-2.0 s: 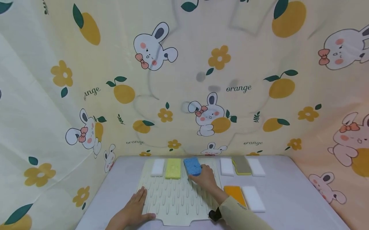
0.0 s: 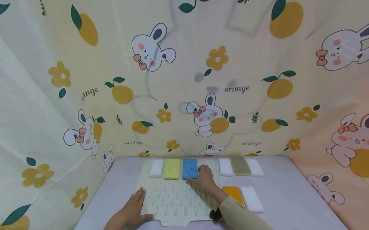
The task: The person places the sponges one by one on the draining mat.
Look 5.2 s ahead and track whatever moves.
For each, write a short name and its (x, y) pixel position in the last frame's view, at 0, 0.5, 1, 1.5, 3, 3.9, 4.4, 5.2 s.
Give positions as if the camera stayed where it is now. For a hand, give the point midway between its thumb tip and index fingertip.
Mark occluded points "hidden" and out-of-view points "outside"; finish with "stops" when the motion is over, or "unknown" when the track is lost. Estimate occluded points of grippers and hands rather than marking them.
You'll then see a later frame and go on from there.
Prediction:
right hand: (196, 175) (197, 174) (202, 172) (213, 169) (251, 166) (255, 167) (255, 168) (262, 165)

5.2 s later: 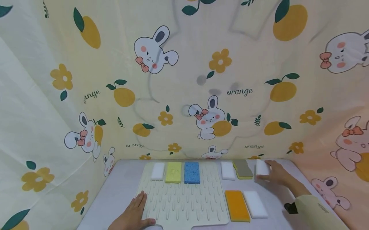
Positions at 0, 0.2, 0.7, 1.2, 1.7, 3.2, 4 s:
white sponge: (262, 168) (263, 167) (254, 165) (242, 165) (229, 167) (208, 170) (207, 170)
right hand: (265, 169) (265, 167) (255, 165) (241, 164) (229, 166) (211, 171) (210, 171)

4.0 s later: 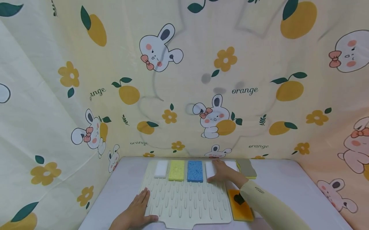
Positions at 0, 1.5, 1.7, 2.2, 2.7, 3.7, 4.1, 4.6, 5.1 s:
white sponge: (259, 205) (259, 205) (259, 205) (259, 205) (259, 205) (260, 204) (259, 202) (255, 196) (244, 193)
right hand: (213, 170) (227, 178) (233, 180) (246, 186) (257, 194) (262, 203) (262, 200) (259, 196) (247, 194)

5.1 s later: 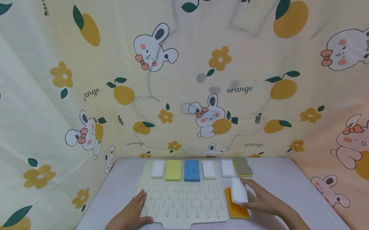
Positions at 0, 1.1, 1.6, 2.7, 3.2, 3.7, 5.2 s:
white sponge: (239, 191) (213, 187) (199, 189) (170, 193) (162, 194) (157, 197) (156, 197)
right hand: (243, 192) (217, 187) (203, 188) (174, 193) (166, 193) (161, 195) (181, 190)

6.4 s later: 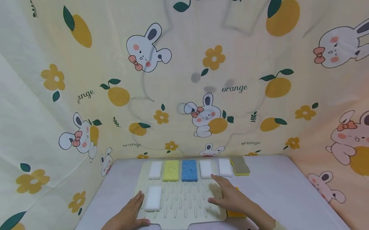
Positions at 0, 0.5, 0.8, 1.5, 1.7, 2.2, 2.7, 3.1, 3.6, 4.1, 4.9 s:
orange sponge: (235, 208) (235, 208) (235, 208) (233, 202) (233, 202) (231, 199) (230, 196) (221, 196) (210, 195) (200, 196) (183, 197)
right hand: (213, 187) (228, 191) (233, 194) (237, 200) (238, 201) unknown

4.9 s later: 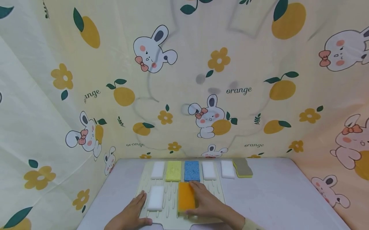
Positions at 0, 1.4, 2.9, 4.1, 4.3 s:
orange sponge: (186, 197) hidden (173, 199) stops

